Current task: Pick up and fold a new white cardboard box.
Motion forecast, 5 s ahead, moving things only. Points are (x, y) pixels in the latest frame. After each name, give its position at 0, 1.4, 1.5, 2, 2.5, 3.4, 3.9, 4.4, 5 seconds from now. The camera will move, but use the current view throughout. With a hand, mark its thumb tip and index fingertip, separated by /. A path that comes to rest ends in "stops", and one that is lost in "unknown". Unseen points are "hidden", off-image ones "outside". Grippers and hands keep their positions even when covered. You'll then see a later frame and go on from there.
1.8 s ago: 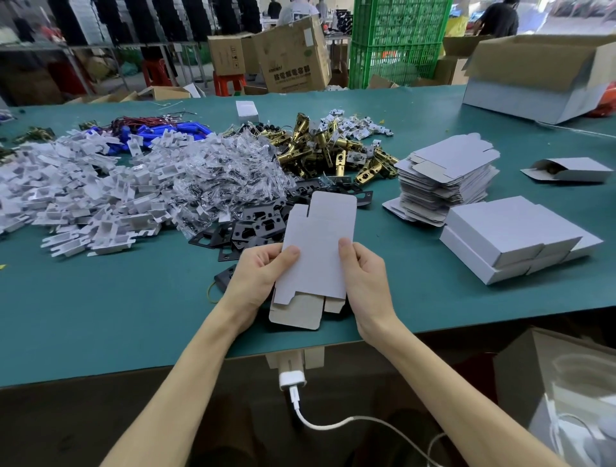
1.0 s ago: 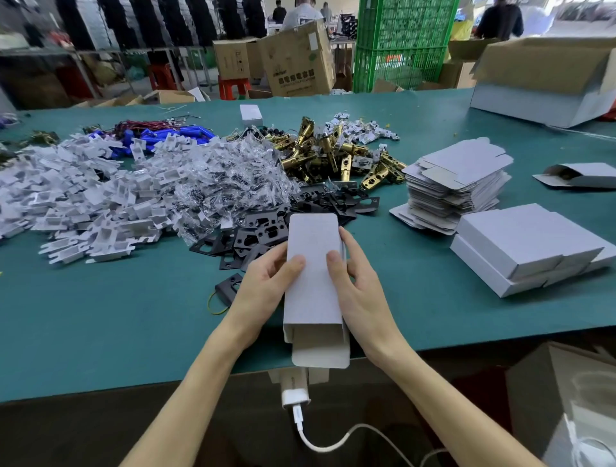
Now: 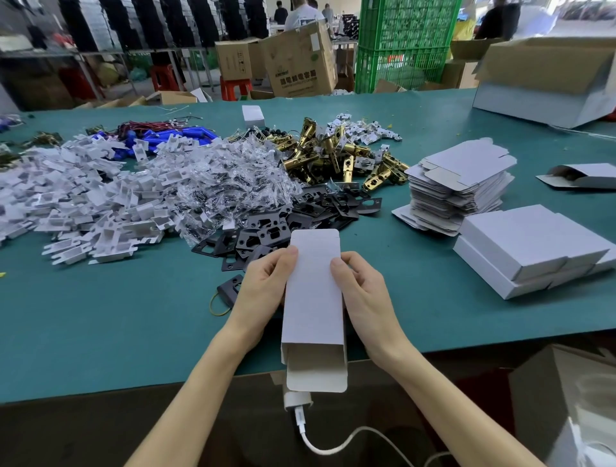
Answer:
small white cardboard box: (314, 302) (318, 297) (318, 297) (318, 301) (325, 300) (316, 310) (327, 306) (308, 261) (334, 245)
left hand: (292, 247)/(303, 269) (302, 254)/(316, 242) (302, 254)/(315, 244) (305, 256)/(314, 240) (313, 262)/(321, 242) (302, 253)/(311, 254) (314, 259)/(322, 266) (270, 235)/(276, 240) (304, 263)/(295, 239)
right hand: (334, 257)/(324, 269) (337, 255)/(341, 224) (336, 256)/(339, 232) (336, 257)/(337, 244) (345, 254)/(346, 236) (335, 261)/(332, 255) (340, 254)/(335, 248) (328, 264)/(347, 250) (369, 243)/(362, 242)

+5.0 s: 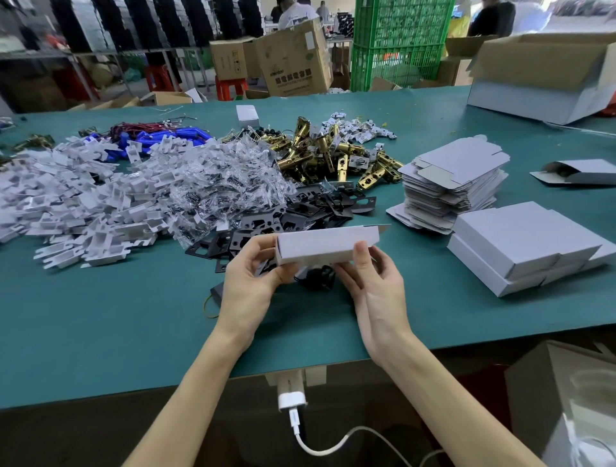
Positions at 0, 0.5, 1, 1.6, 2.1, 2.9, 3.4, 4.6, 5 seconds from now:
left hand: (296, 263)/(288, 240) (288, 248)/(298, 235) (287, 252)/(290, 238) (288, 253)/(294, 237) (285, 250)/(291, 238) (278, 248)/(288, 233) (264, 247)/(289, 243) (274, 255)/(275, 250) (269, 252)/(279, 250)
right hand: (361, 242)/(356, 242) (361, 243)/(353, 243) (351, 249)/(349, 245) (359, 244)/(352, 241) (358, 244)/(364, 230) (361, 249)/(356, 239) (333, 260)/(331, 253) (342, 257)/(341, 247) (340, 259)/(340, 249)

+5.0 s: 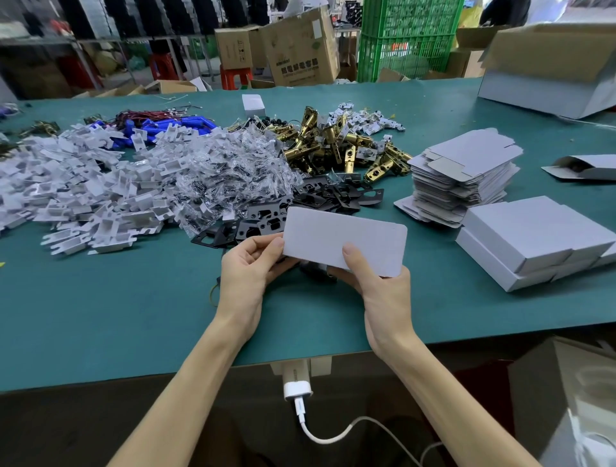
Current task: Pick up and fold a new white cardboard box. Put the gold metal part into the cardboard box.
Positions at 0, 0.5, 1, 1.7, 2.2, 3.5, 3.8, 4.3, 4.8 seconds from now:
small white cardboard box: (339, 241) (332, 246) (335, 245) (325, 246) (339, 245) (299, 230) stops
gold metal latch: (378, 170) (378, 170) (378, 170) (378, 170) (378, 170) hidden hidden (369, 164) (354, 223)
left hand: (276, 242)/(286, 240) (285, 239)/(283, 215) (295, 249)/(303, 226) (276, 229)/(296, 256) (297, 239)/(300, 277) (288, 233)/(286, 232) (290, 231)/(287, 232) (290, 233)/(288, 232) (289, 236)/(289, 235)
right hand: (348, 250)/(349, 240) (336, 254)/(336, 244) (336, 252)/(338, 242) (310, 269)/(337, 224) (345, 242)/(345, 244) (345, 177)/(359, 175) (348, 177)/(362, 176) (374, 164)/(370, 161) (354, 203)/(344, 204)

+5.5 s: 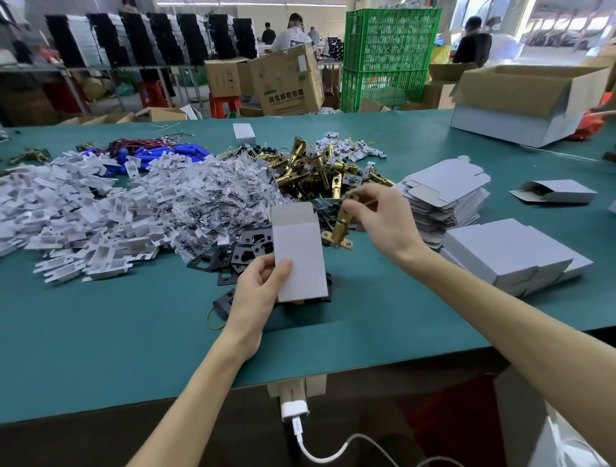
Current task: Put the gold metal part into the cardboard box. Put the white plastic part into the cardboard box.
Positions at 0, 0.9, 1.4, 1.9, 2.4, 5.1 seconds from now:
small white cardboard box: (299, 256) (314, 263) (318, 267) (319, 274) (293, 253) hidden
gold metal latch: (341, 226) (329, 183) (309, 224) hidden hidden hidden
left hand: (287, 259)/(288, 256) (303, 273)/(301, 254) (306, 277)/(305, 254) (309, 279)/(308, 261) (282, 261)/(282, 254) unknown
right hand: (349, 203)/(346, 202) (350, 162)/(339, 144) (306, 212)/(299, 195) (298, 234)/(308, 238) (318, 195)/(312, 184) (185, 278)/(174, 277)

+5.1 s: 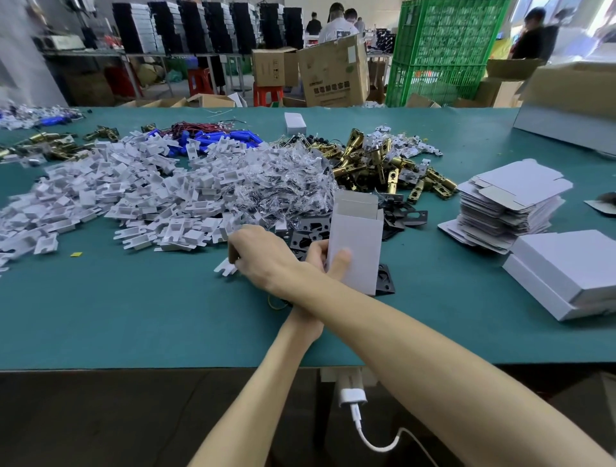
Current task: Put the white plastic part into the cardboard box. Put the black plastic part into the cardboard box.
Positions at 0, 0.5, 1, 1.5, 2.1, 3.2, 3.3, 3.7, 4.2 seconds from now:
small white cardboard box: hidden hidden (378, 256) (358, 249) (355, 254) (375, 275) (375, 277) (376, 285) (375, 286)
white plastic part: (226, 267) (245, 247) (270, 221) (395, 177) (373, 199) hidden hidden (397, 245) (387, 245)
right hand: (250, 257)/(239, 256) (240, 268)/(232, 267) (282, 211)/(281, 196) (404, 168)/(404, 158) (368, 186)/(371, 181) (390, 227)/(391, 230) (389, 229)/(388, 231) (385, 239)/(383, 241) (379, 228)/(367, 236)

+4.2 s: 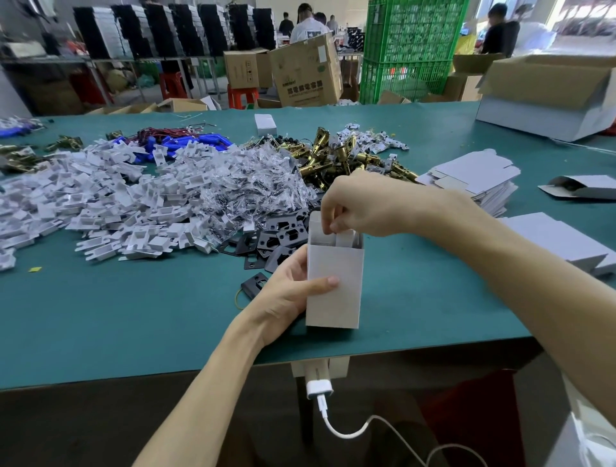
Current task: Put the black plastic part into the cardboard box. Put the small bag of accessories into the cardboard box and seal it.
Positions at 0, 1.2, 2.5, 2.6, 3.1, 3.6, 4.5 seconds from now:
small white cardboard box: (335, 279) (327, 275) (297, 256) (298, 255) (310, 262) (315, 264) (317, 268)
white plastic part: (345, 239) (335, 253) hidden hidden hidden hidden hidden
black plastic plate: hidden hidden (345, 271) (346, 268) (352, 259) (308, 200) hidden
left hand: (339, 280)/(340, 250) (341, 277)/(337, 258) (308, 250)/(311, 245) (309, 253)/(311, 246) (324, 263)/(315, 253) (328, 269)/(321, 254) (331, 269)/(325, 256)
right hand: (336, 222)/(324, 231) (316, 231)/(305, 230) (335, 288)/(338, 254) (335, 289)/(343, 255) (353, 253)/(354, 241) (315, 195)/(318, 193) (292, 235)/(317, 247)

